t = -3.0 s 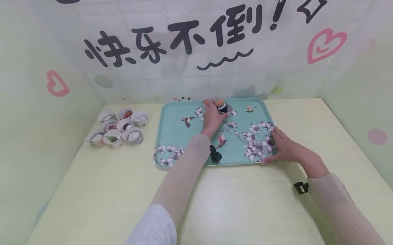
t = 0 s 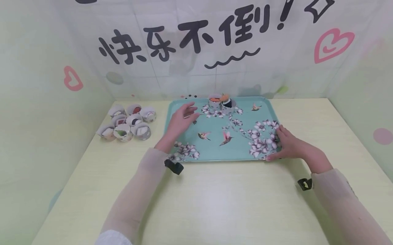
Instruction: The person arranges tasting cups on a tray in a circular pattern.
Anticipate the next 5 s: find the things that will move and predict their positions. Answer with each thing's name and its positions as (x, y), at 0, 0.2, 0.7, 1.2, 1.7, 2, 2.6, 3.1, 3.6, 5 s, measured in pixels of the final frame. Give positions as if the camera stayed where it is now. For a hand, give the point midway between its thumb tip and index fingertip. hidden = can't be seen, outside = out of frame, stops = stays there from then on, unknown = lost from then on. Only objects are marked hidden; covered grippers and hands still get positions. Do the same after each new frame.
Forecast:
paper cup with white sushi: (106, 133) (106, 133) (106, 133) (106, 133) (106, 133) (106, 133) (106, 133) (106, 133) (106, 132) (94, 124)
left hand: (192, 108) (187, 107) (177, 105) (158, 104) (133, 106) (118, 108) (93, 121) (98, 129) (101, 131) (86, 122)

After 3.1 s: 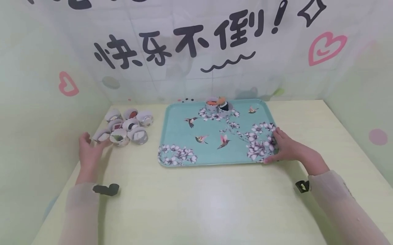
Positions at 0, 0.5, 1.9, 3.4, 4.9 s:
paper cup with white sushi: (101, 137) (102, 137) (90, 129) (147, 120) (200, 121)
left hand: (93, 134) (97, 136) (82, 128) (140, 117) (193, 117)

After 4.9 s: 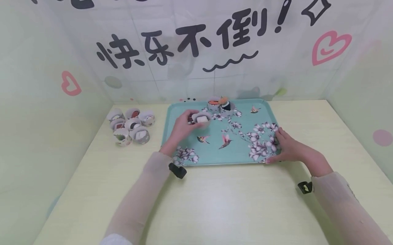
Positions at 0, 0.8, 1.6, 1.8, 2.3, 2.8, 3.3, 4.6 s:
paper cup with white sushi: (201, 120) (219, 120) (227, 118) stops
left hand: (195, 117) (212, 117) (220, 115) (221, 114) (223, 114) (217, 116) (205, 114) (142, 124)

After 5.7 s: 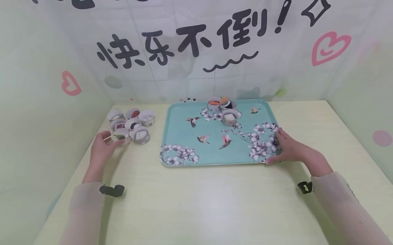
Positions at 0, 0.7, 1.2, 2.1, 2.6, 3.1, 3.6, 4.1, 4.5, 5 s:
paper cup with green-leaf sushi: (121, 137) (121, 137) (117, 135) (124, 126) (136, 126) (150, 125) (167, 126) (182, 126) (193, 127) (206, 127)
left hand: (111, 135) (113, 136) (108, 134) (116, 126) (128, 125) (142, 125) (160, 126) (175, 126) (186, 126) (199, 126)

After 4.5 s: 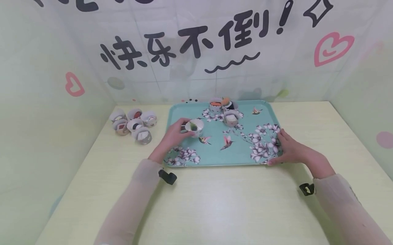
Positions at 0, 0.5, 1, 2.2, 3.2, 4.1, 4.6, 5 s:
paper cup with green-leaf sushi: (195, 127) (208, 127) (218, 127) (228, 126) stops
left hand: (187, 126) (201, 126) (211, 126) (221, 124) (222, 126) (216, 124) (212, 122) (209, 122)

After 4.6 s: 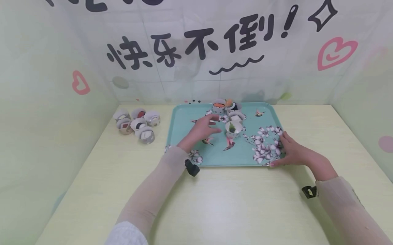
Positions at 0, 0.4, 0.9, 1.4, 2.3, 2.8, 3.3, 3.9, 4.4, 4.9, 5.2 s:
left hand: (215, 123) (213, 123) (210, 123) (202, 123) (183, 123) (169, 124) (154, 123) (136, 125) (135, 130) stops

